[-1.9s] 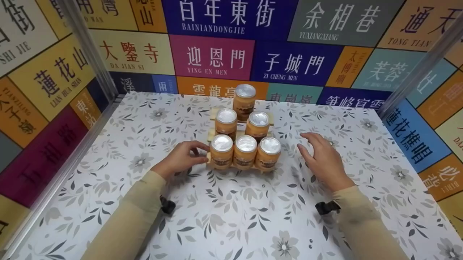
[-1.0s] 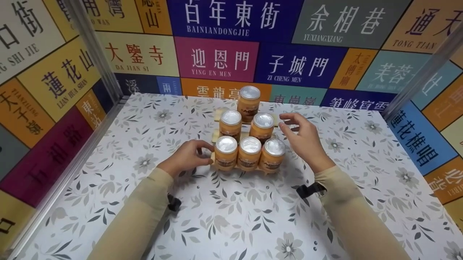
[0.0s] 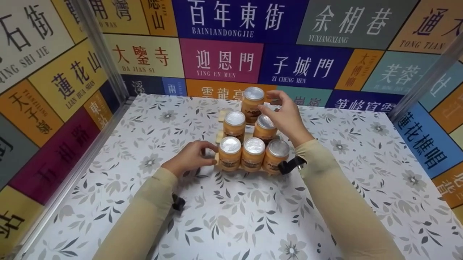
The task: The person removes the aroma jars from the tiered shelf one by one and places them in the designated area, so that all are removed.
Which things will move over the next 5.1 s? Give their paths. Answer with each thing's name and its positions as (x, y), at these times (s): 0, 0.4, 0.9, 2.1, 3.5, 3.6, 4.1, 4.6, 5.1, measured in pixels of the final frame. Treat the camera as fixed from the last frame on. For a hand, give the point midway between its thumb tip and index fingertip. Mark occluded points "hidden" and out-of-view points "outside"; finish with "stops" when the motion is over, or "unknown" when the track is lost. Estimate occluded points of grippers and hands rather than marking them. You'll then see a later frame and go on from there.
orange aroma jar with silver lid: (252, 104) (252, 104) (253, 103) (289, 105) (298, 137) (298, 138) stops
right hand: (267, 96) (261, 92) (258, 93) (298, 95) (307, 129) (306, 130) (305, 130) (311, 125) (301, 124)

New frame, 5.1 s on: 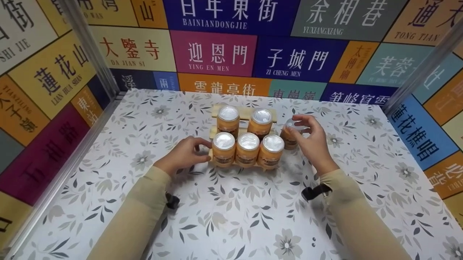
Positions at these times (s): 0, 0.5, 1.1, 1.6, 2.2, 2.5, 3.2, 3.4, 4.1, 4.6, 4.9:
orange aroma jar with silver lid: (260, 123) (260, 123) (260, 123) (260, 123) (260, 122) (260, 121) (271, 115) (277, 116) (304, 120) (321, 125) (323, 127)
right hand: (295, 118) (288, 116) (274, 116) (267, 115) (267, 115) (267, 114) (279, 106) (286, 106) (312, 109) (329, 114) (331, 117)

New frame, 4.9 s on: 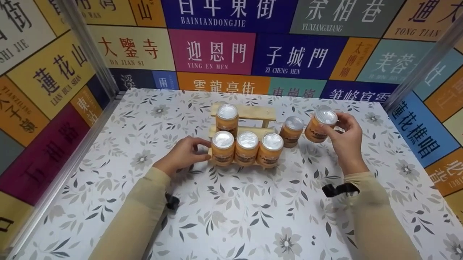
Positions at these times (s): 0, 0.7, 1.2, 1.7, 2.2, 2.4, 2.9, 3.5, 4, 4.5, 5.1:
orange aroma jar with silver lid: (320, 126) (316, 132) (313, 134) stops
right hand: (331, 115) (325, 123) (324, 126) (325, 120) (313, 118) (305, 120) (288, 122) (268, 117) (247, 116) (236, 110) (233, 112)

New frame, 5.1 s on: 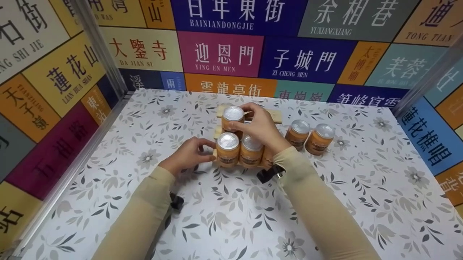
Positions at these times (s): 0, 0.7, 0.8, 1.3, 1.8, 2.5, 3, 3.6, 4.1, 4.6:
orange aroma jar with silver lid: (232, 120) (245, 115) (249, 114) (269, 112) (294, 118) (326, 124) (349, 126) (356, 130) (349, 138) (345, 143)
right hand: (239, 114) (251, 105) (255, 104) (278, 101) (302, 107) (333, 114) (357, 115) (366, 120) (359, 128) (355, 133)

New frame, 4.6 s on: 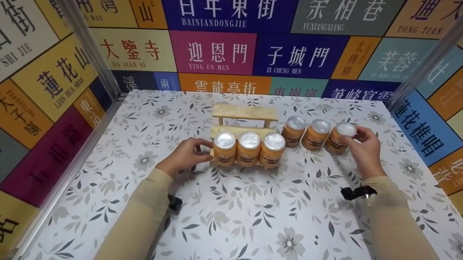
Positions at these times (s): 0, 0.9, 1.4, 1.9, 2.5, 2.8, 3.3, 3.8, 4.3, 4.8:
orange aroma jar with silver lid: (272, 150) (272, 150) (272, 150) (272, 150) (272, 150) (272, 150) (272, 150) (280, 150) (289, 150) (297, 147)
right hand: (350, 128) (352, 123) (336, 117) (302, 132) (284, 140) (280, 141) (279, 140) (288, 141) (298, 141) (306, 139)

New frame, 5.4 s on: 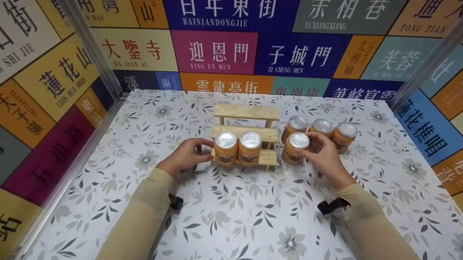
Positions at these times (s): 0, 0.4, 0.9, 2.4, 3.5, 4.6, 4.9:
orange aroma jar with silver lid: (250, 149) (250, 149) (250, 149) (250, 149) (250, 148) (267, 147) (278, 144)
right hand: (303, 139) (302, 139) (303, 137) (264, 139) (256, 139) (277, 137) (287, 133)

